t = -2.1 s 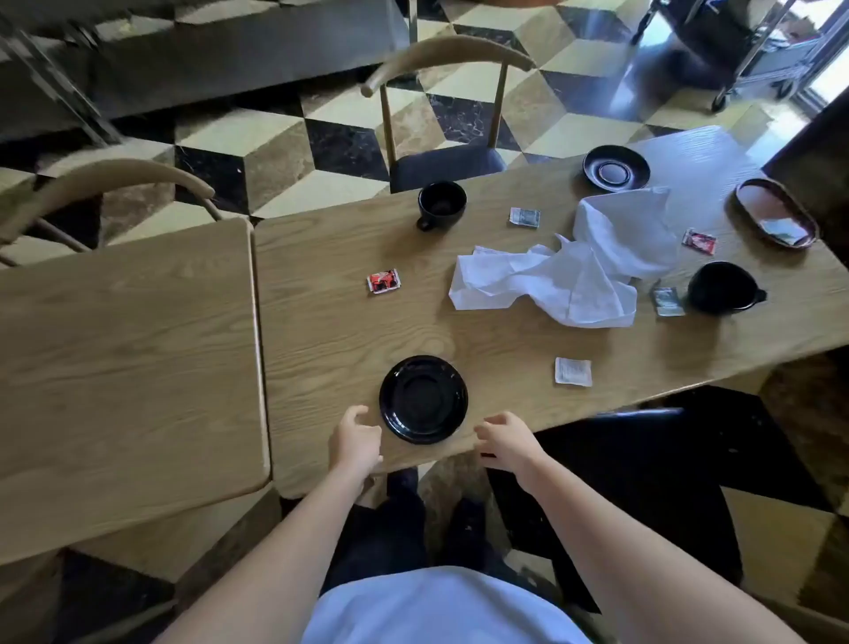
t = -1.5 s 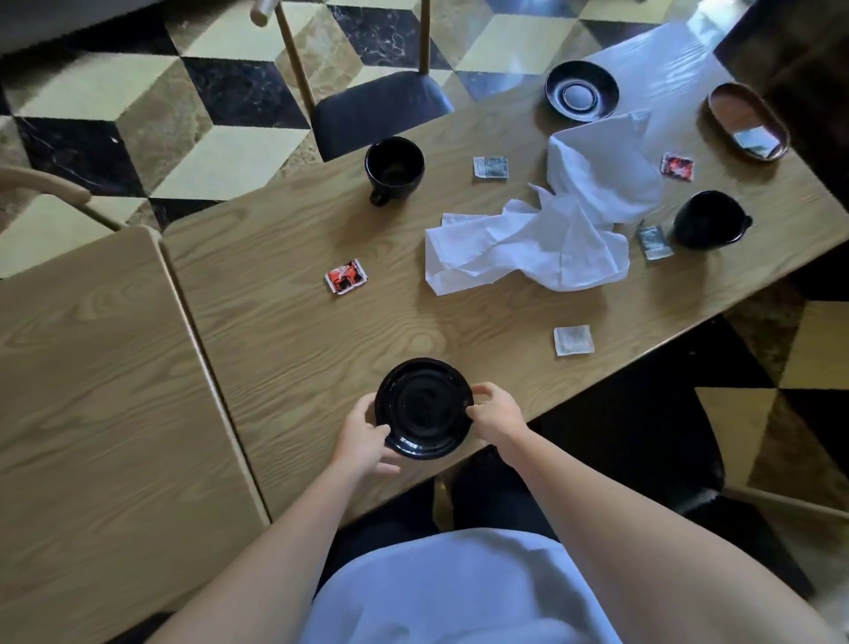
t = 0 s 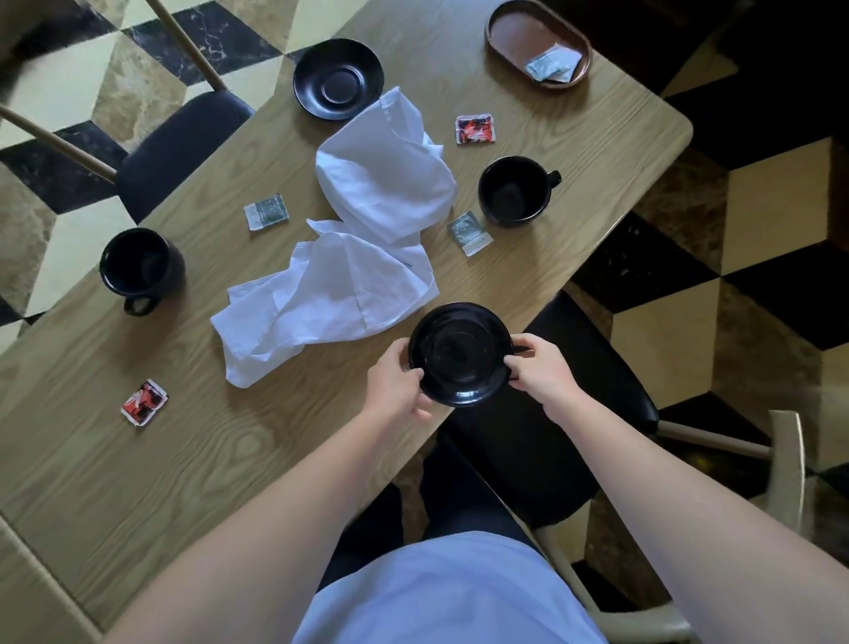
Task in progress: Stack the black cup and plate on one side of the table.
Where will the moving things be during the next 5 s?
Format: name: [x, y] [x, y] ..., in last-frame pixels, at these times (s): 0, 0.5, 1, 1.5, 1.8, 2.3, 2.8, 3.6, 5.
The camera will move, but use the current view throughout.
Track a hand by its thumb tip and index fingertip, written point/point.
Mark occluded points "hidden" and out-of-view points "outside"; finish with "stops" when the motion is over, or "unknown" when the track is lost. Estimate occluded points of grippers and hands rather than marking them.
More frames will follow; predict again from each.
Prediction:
black saucer: [460, 353] [445, 368] [438, 374] [436, 367] stops
black saucer: [338, 80] [338, 80] [338, 80] [338, 80] [338, 80] [331, 90] [230, 146] [220, 167] [221, 168]
left hand: [412, 378]/[425, 344] [399, 392]/[397, 357] [391, 398]/[389, 376] [292, 172]/[300, 174] [295, 125]/[281, 110] [303, 124]/[293, 100] [207, 188]/[198, 166] [190, 203]/[190, 185] [498, 214]/[489, 207]
right hand: [508, 359]/[500, 340] [492, 368]/[484, 351] [486, 375]/[476, 359] [408, 142]/[399, 145] [388, 64]/[390, 58] [368, 90]/[368, 79] [272, 135]/[267, 122] [259, 153]/[272, 148] [536, 179]/[548, 160]

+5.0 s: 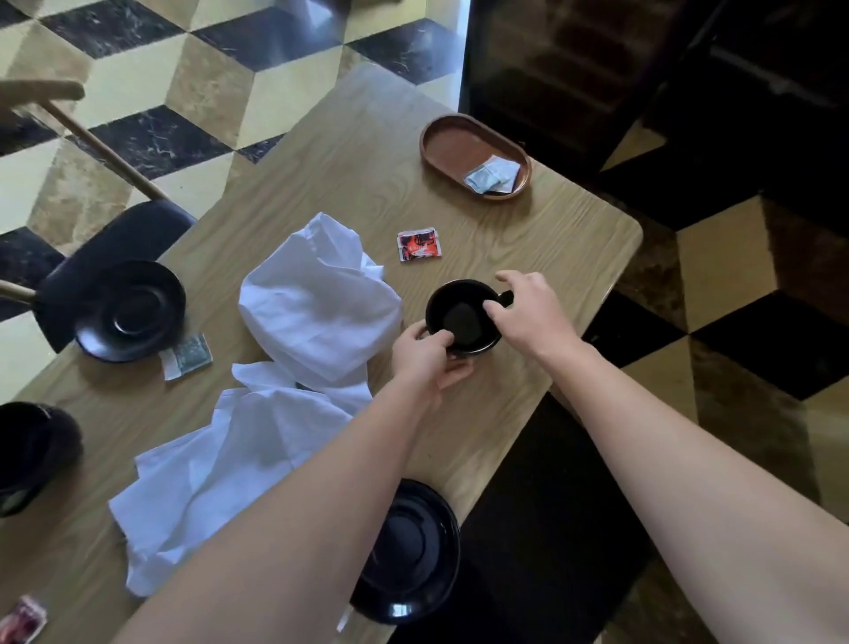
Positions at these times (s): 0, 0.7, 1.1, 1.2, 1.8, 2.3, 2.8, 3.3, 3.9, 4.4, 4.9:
black cup: [464, 316] [408, 458] [404, 575] [406, 577] [403, 554] [403, 555] [410, 556] stops
black cup: [29, 449] [29, 449] [29, 449] [29, 449] [29, 449] [29, 449] [29, 449] [29, 449] [32, 439] [57, 333] [107, 298]
left hand: [451, 340]/[441, 328] [389, 497]/[383, 480] [391, 627]/[390, 594] [391, 628]/[390, 595] [391, 597]/[375, 570] [387, 606]/[374, 580] [225, 592]/[231, 581] [7, 537]/[4, 528] [11, 474]/[14, 468] [32, 361]/[21, 354] [83, 323]/[70, 310]
right hand: [487, 301]/[499, 276] [440, 447]/[424, 402] [436, 560]/[405, 539] [435, 565]/[408, 542] [429, 542]/[397, 527] [426, 547]/[396, 527] [355, 504]/[359, 470] [121, 450]/[141, 425] [51, 425]/[61, 405] [93, 334]/[70, 329] [137, 304]/[124, 300]

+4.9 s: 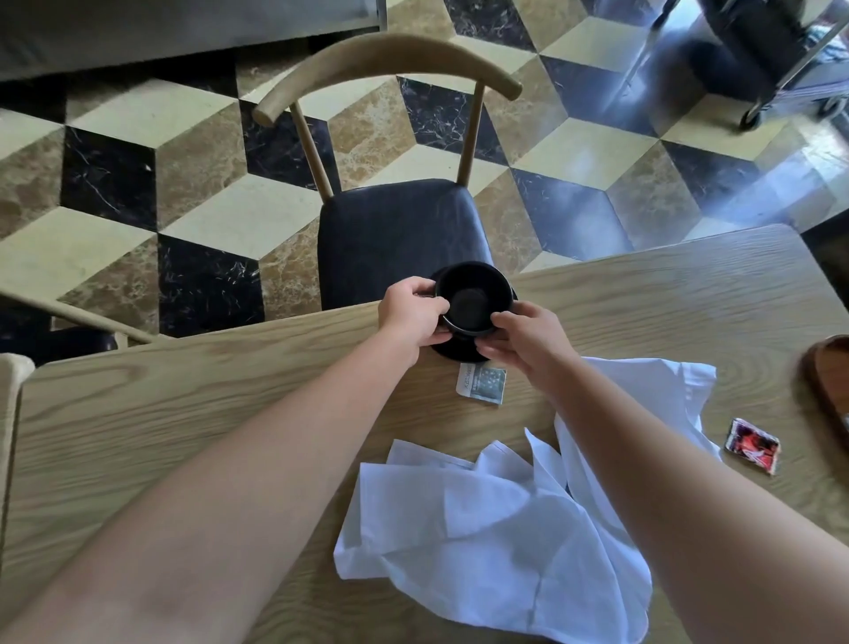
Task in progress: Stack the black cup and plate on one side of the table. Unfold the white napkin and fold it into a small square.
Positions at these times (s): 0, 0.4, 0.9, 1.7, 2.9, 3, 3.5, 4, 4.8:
white cloth napkin: [501, 538] [501, 538] [501, 538] [501, 538] [574, 584] [591, 598] outside outside outside
left hand: [445, 307]/[443, 289] [446, 304]/[442, 290] [441, 304]/[421, 288] [499, 526]/[498, 540] [561, 546]/[616, 607] [605, 597]/[650, 635] outside unknown
right hand: [493, 321]/[488, 312] [489, 317]/[490, 310] [490, 316]/[495, 315] [594, 528]/[600, 547] [703, 607]/[701, 608] [724, 618]/[735, 639] outside unknown

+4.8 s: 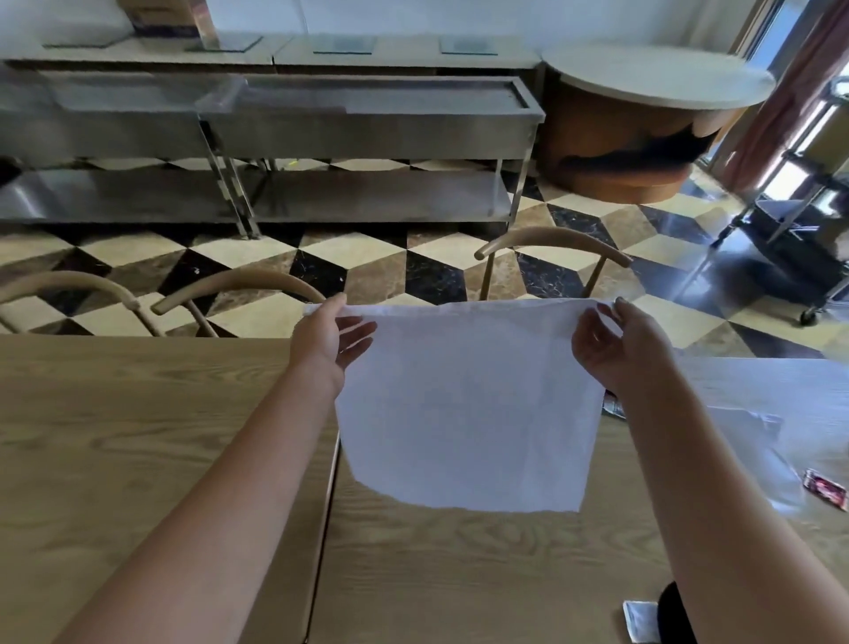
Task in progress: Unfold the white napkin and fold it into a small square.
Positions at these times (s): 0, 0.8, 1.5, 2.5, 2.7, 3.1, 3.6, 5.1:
white cloth napkin: [467, 402] [458, 432] [461, 485] [458, 445] [460, 445] [457, 454] stops
left hand: [345, 295]/[351, 306] [356, 486]/[356, 493] [343, 543]/[348, 555] [366, 397]/[374, 410] [367, 435]/[359, 438] [356, 501]/[347, 502] [372, 497]/[371, 508] [386, 471]/[378, 441]
right hand: [608, 299]/[593, 303] [574, 490]/[569, 490] [591, 557]/[592, 564] [534, 395]/[541, 412] [541, 425]/[555, 435] [558, 484]/[566, 489] [544, 448]/[561, 443] [512, 484]/[516, 452]

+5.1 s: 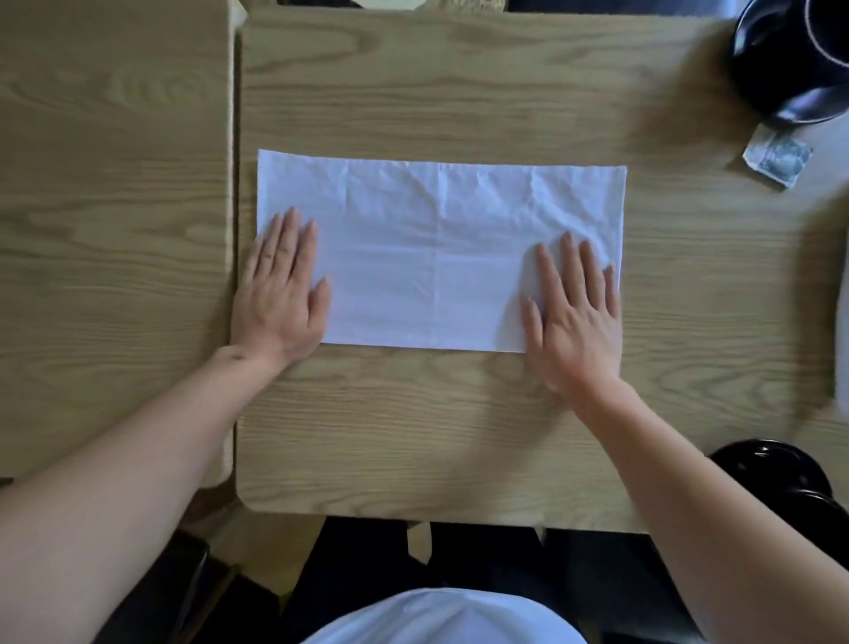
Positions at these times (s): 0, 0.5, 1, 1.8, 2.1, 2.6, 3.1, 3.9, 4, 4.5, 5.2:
white cloth napkin: [439, 255] [440, 259] [436, 272] hidden hidden hidden [431, 410] [443, 327] [445, 305] [448, 281] [447, 269]
left hand: [320, 277]/[304, 225] [517, 346]/[508, 355] [546, 371]/[552, 373] [90, 335]/[115, 353] unknown
right hand: [527, 300]/[545, 247] [541, 188]/[545, 151] [533, 201]/[567, 212] unknown

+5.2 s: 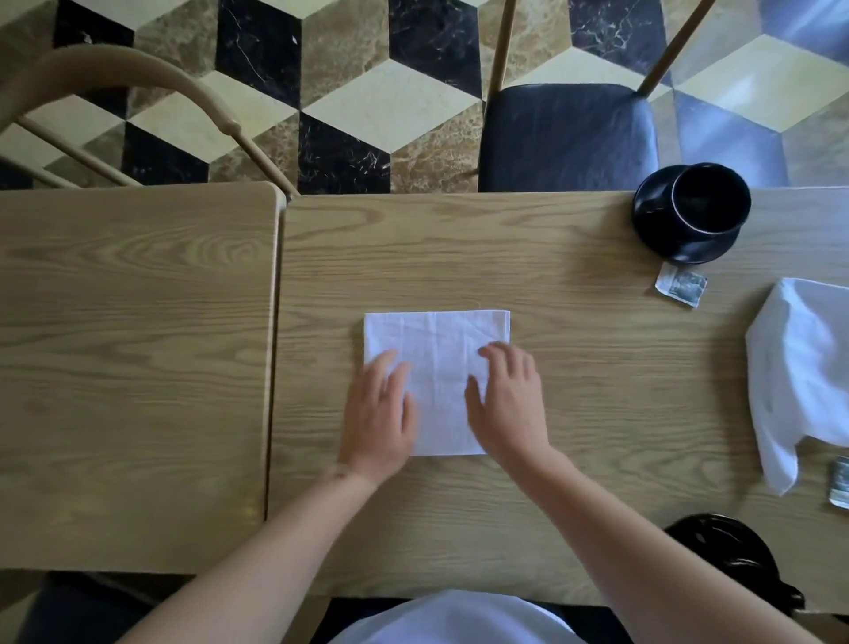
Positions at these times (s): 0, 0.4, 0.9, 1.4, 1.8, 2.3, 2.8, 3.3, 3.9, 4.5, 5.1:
white cloth napkin: [438, 381] [438, 379] [439, 384] [436, 386] [427, 471] [423, 467] [426, 449] [425, 450] [424, 448] [422, 462] [405, 434]
left hand: [403, 393]/[403, 366] [426, 421]/[427, 379] [353, 432]/[345, 425] [368, 430]/[364, 438] [354, 526]/[351, 531] [343, 497]/[356, 494] [354, 428]/[353, 437] [419, 490]/[413, 503] [357, 477]/[349, 476] [446, 492]/[459, 516] [397, 455]/[400, 419]
right hand: [475, 378]/[483, 354] [449, 409]/[443, 375] [526, 421]/[534, 410] [500, 429]/[499, 439] [494, 513]/[496, 526] [512, 495]/[495, 490] [499, 436]/[491, 438] [437, 497]/[428, 500] [496, 481]/[494, 489] [457, 458]/[464, 450] [435, 446]/[426, 446]

